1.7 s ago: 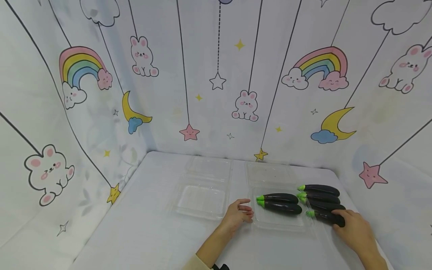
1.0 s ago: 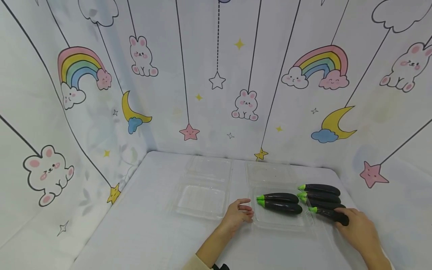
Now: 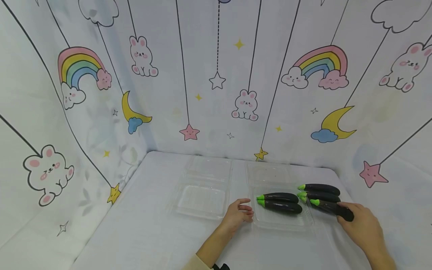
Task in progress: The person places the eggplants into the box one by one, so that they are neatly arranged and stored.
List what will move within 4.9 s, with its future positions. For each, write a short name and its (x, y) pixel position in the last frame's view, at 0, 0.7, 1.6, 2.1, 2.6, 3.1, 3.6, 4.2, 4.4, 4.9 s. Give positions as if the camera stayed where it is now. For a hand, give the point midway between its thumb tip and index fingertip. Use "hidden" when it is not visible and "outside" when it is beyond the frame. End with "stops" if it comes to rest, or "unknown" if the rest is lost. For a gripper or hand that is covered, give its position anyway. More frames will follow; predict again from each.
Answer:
dark purple eggplant with green stem: (333, 208) (326, 207) (313, 206) (305, 207) (299, 206) (292, 206) (287, 208) (284, 213) stops
right hand: (343, 213) (334, 210) (319, 209) (311, 209) (305, 208) (299, 208) (293, 210) (290, 214) stops

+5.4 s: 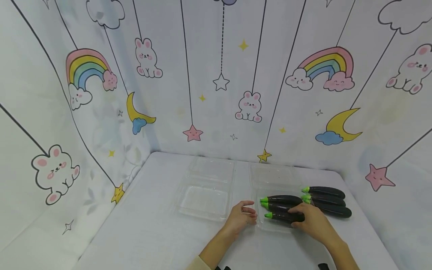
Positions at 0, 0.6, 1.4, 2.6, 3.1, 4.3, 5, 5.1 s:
left hand: (257, 213) (257, 213) (256, 210) (252, 184) (255, 187) (253, 182) stops
right hand: (292, 221) (292, 222) (299, 208) (313, 191) (309, 192) (305, 191) stops

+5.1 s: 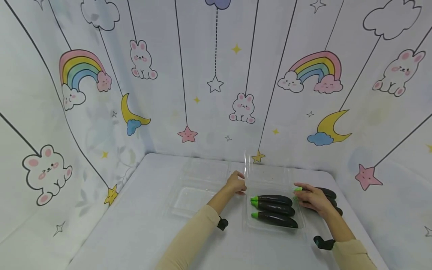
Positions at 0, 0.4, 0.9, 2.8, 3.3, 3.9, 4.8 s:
left hand: (246, 183) (246, 184) (246, 185) (246, 189) (247, 185) (244, 182) (247, 207)

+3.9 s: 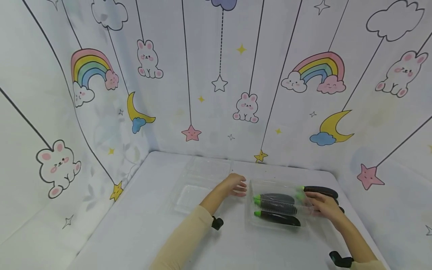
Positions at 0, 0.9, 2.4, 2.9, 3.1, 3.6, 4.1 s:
left hand: (247, 181) (250, 205) (253, 220) (253, 219) (254, 219) (256, 218) (248, 215)
right hand: (309, 196) (314, 215) (312, 228) (312, 228) (314, 229) (316, 227) (323, 219)

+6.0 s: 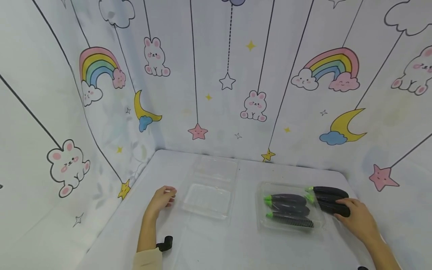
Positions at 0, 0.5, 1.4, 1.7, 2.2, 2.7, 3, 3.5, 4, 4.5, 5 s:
dark purple eggplant with green stem: (332, 208) (332, 208) (334, 207) (337, 205) (334, 195) (324, 188) (319, 186) (305, 179) (287, 173) (270, 171) (255, 170)
left hand: (176, 191) (182, 192) (186, 193) (185, 194) stops
right hand: (340, 210) (341, 212) (343, 211) (347, 210) (344, 201) (331, 193) (325, 190) (312, 182) (296, 176) (278, 173) (263, 173)

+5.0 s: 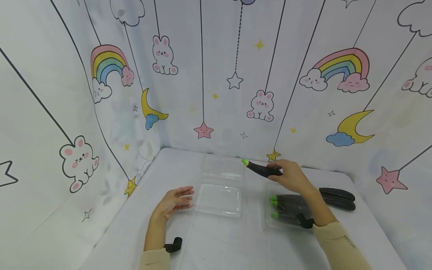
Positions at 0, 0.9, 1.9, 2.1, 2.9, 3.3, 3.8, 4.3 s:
dark purple eggplant with green stem: (262, 170) (238, 176) (221, 184) stops
right hand: (270, 173) (246, 178) (229, 185) (228, 186) (229, 189) (229, 188) (230, 182) (238, 175)

